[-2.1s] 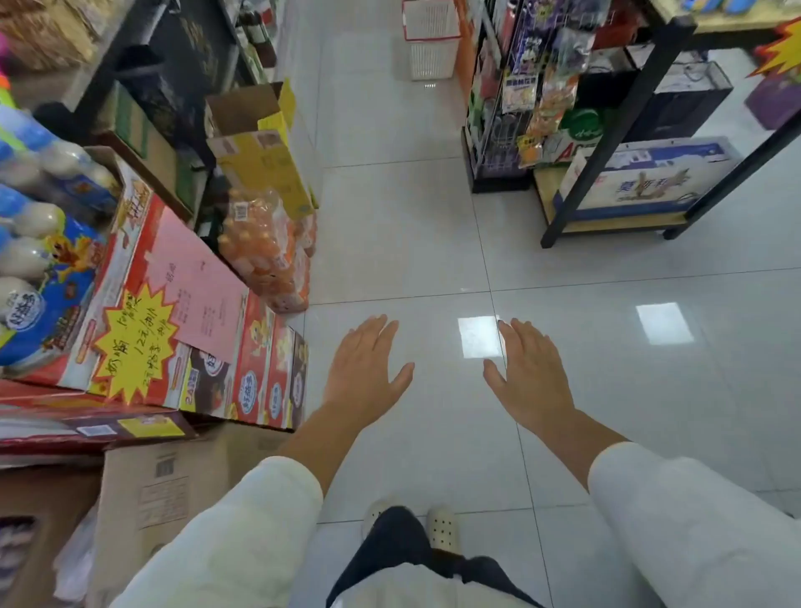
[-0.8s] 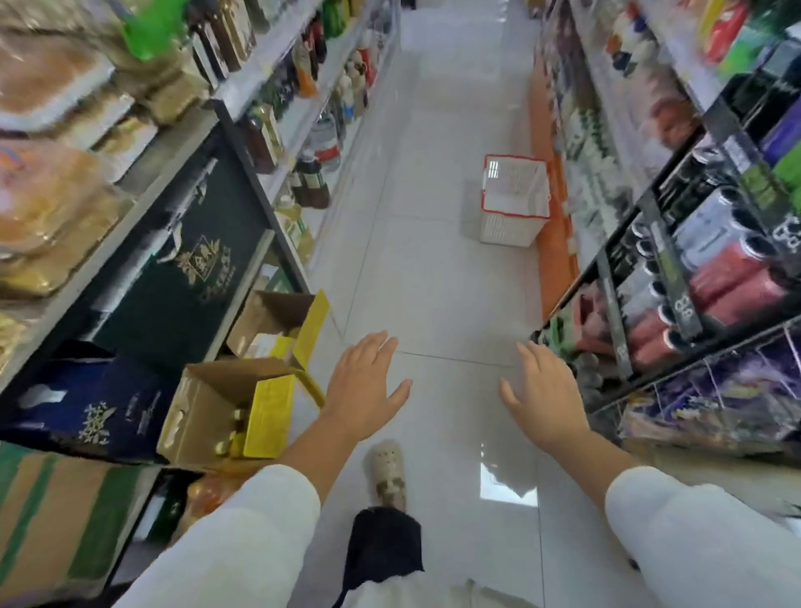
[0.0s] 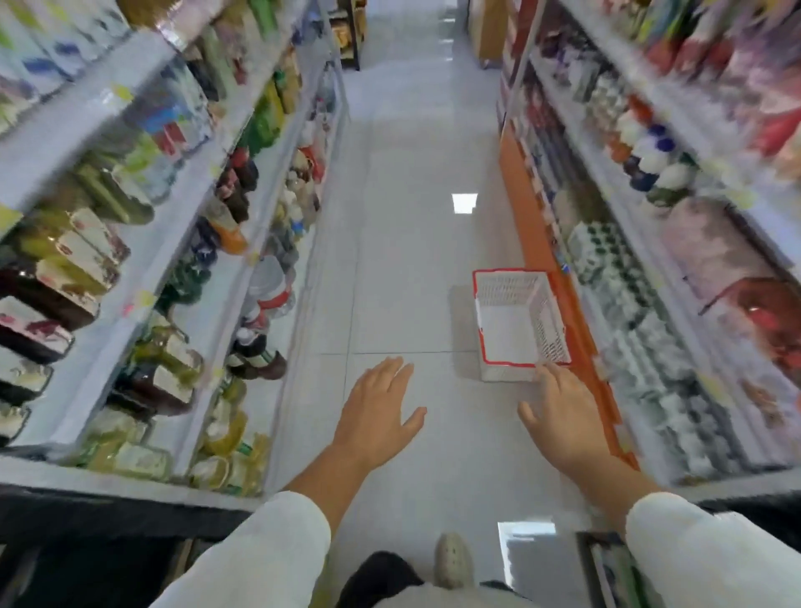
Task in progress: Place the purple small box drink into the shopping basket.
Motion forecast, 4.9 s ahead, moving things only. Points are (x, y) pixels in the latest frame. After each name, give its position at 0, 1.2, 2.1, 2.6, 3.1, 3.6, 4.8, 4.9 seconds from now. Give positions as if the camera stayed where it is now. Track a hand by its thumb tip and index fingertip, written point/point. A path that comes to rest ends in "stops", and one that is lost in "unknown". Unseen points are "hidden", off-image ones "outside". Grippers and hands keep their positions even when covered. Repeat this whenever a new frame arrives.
left hand: (422, 403)/(407, 357) (477, 55)/(486, 41) outside outside outside outside outside outside
right hand: (526, 411)/(543, 377) (512, 76)/(533, 67) outside outside outside outside outside outside

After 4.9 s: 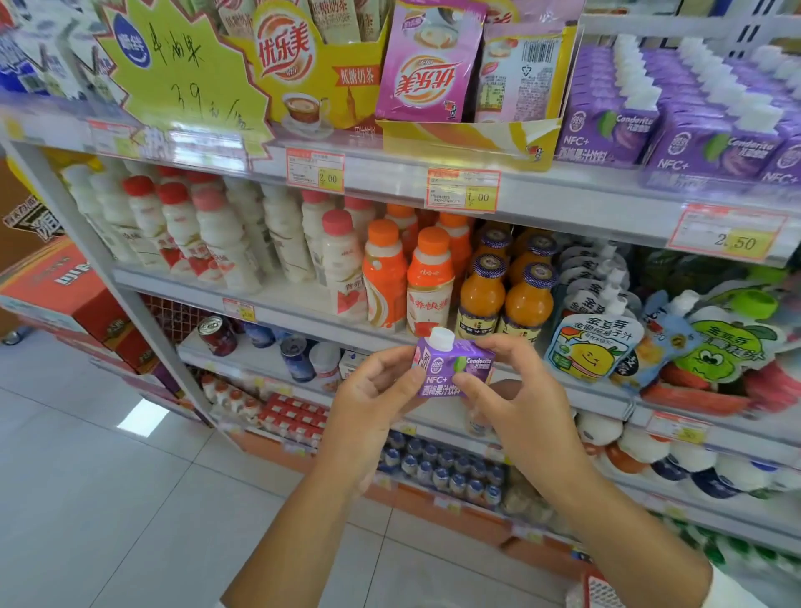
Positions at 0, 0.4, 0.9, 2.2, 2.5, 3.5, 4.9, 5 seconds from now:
small purple juice carton with white cap: (452, 366) (482, 382) (474, 393) (663, 165) (636, 119) (608, 143) stops
small purple juice carton with white cap: (606, 132) (606, 132) (606, 132) (606, 132) (606, 128) (606, 117) (605, 150) (573, 206)
left hand: (420, 372)/(421, 351) (455, 386)/(463, 364) (478, 407)/(453, 372) (575, 189)/(566, 136) (560, 153)/(553, 91) (577, 145)/(590, 101) (647, 125)/(627, 77) (598, 185)/(582, 148)
right hand: (454, 375)/(471, 341) (474, 391)/(481, 333) (511, 400)/(496, 363) (707, 154)/(696, 134) (676, 64)/(657, 52) (650, 92)/(631, 96) (675, 87)/(668, 69) (631, 157)/(626, 134)

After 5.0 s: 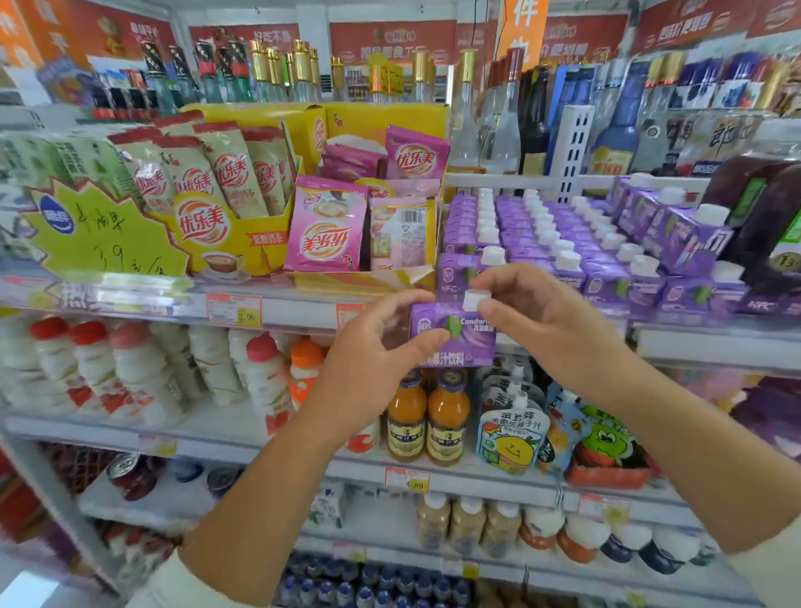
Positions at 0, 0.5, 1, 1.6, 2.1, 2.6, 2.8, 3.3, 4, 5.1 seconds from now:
small purple juice carton with white cap: (452, 332) (377, 457) (366, 480) (367, 488) (381, 498) (379, 506) (385, 499) (399, 508) (488, 223) (469, 254)
left hand: (452, 330)/(441, 298) (353, 461)/(365, 435) (332, 492)/(351, 482) (331, 498)/(348, 470) (350, 509)/(365, 488) (368, 514)/(374, 477) (378, 526)/(371, 478) (390, 515)/(387, 473) (474, 268)/(446, 221) (452, 276)/(460, 249)
right hand: (474, 305)/(467, 288) (391, 450)/(413, 439) (325, 526)/(374, 471) (395, 485)/(387, 458) (356, 541)/(378, 462) (409, 498)/(388, 476) (404, 524)/(403, 474) (425, 504)/(414, 463) (517, 218)/(507, 203) (486, 235)/(475, 232)

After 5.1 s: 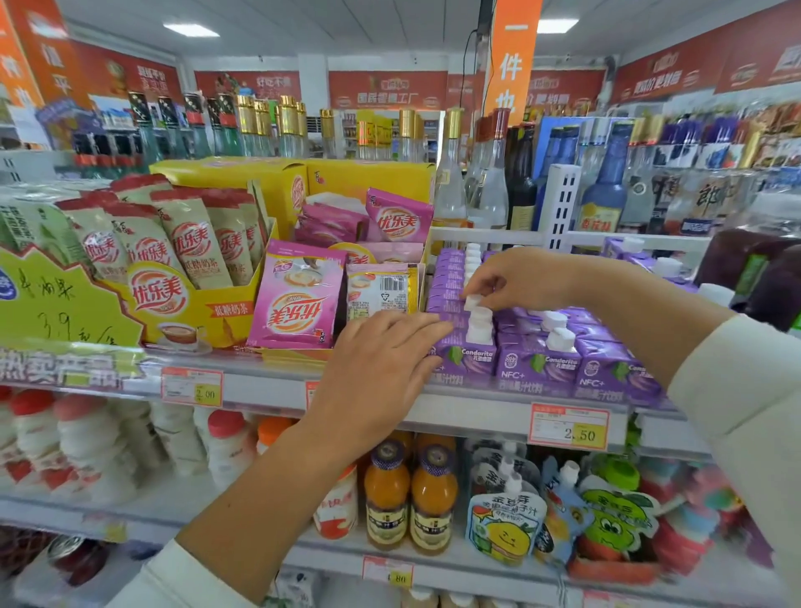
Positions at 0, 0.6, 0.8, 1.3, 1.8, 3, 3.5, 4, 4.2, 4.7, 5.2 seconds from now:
small purple juice carton with white cap: (454, 308) (482, 292) (446, 414) (349, 564) (346, 584) outside outside outside (410, 606) (483, 288) (456, 294)
left hand: (436, 352)/(445, 319) (453, 327)/(418, 257) (429, 419)/(431, 370) (314, 571)/(341, 527) (324, 597)/(321, 551) outside/(354, 572) outside/(356, 597) outside/(365, 587) (383, 597)/(382, 542) (455, 335)/(433, 290) (448, 352)/(450, 319)
right hand: (474, 300)/(462, 295) (509, 261)/(501, 261) (472, 381)/(458, 371) (372, 562)/(393, 546) outside/(352, 574) outside/(358, 596) outside/(386, 597) outside/(401, 602) (449, 600)/(428, 544) (517, 276)/(506, 267) (471, 284)/(467, 286)

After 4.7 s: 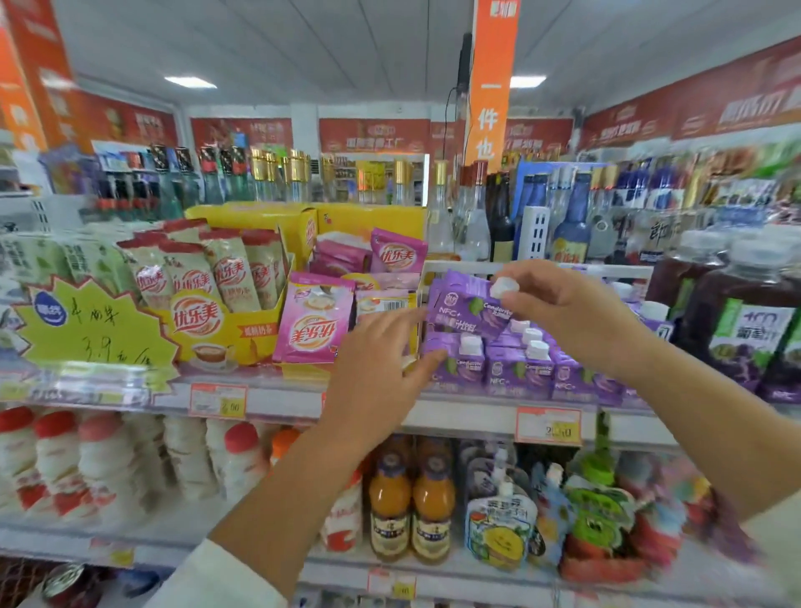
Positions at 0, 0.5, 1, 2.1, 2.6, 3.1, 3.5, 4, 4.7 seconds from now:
small purple juice carton with white cap: (472, 305) (449, 314) (450, 330) stops
small purple juice carton with white cap: hidden hidden (449, 313) (454, 462) (374, 580) (321, 587) (324, 578) (385, 555) (392, 570)
left hand: (451, 343)/(431, 309) (445, 361)/(445, 335) (443, 360)/(444, 333) (435, 479)/(431, 443) (340, 593)/(347, 557) outside/(314, 580) (332, 573)/(336, 547) (358, 575)/(369, 542) (377, 571)/(382, 537)
right hand: (498, 294)/(489, 288) (461, 305)/(458, 307) (463, 310)/(452, 307) (470, 430)/(452, 418) (402, 575)/(410, 549) outside/(340, 538) (344, 584)/(327, 553) (414, 537)/(397, 525) (406, 579)/(381, 547)

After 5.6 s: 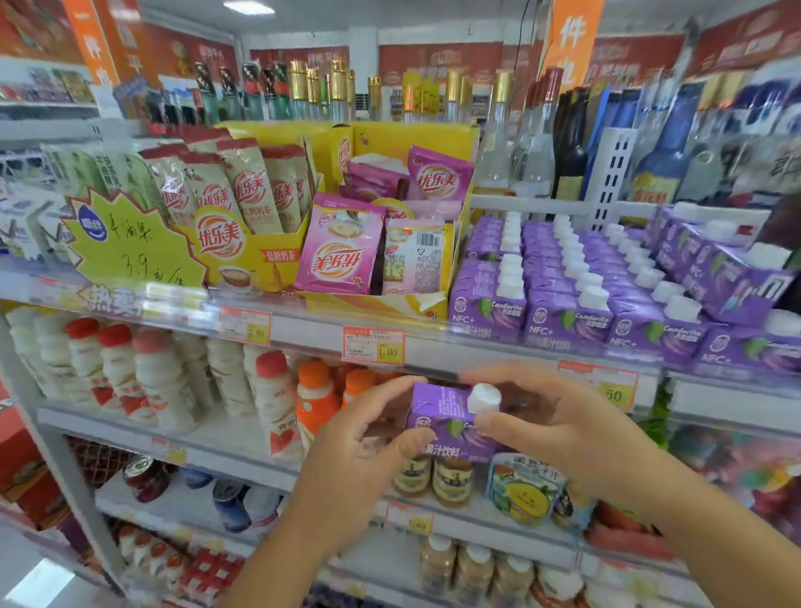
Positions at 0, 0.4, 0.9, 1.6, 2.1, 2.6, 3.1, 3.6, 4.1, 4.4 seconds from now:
small purple juice carton with white cap: (453, 420) (522, 214) (496, 232) (493, 256) stops
small purple juice carton with white cap: hidden hidden hidden (494, 241) (496, 229) (506, 324) (400, 469) (402, 481) (405, 498) (424, 497)
left hand: (435, 430)/(432, 381) (496, 264)/(470, 212) (494, 292)/(483, 276) (479, 297)/(479, 272) (481, 295)/(479, 273) (480, 335)/(483, 302) (361, 475)/(381, 453) (371, 489)/(387, 469) (400, 491)/(417, 469) (385, 508)/(400, 475)
right hand: (479, 420)/(456, 385) (541, 197)/(538, 192) (506, 212)/(506, 213) (512, 225)/(504, 229) (507, 220)/(502, 218) (530, 281)/(516, 289) (432, 480)/(423, 435) (381, 521)/(420, 483) (409, 514)/(410, 479) (454, 477)/(433, 462)

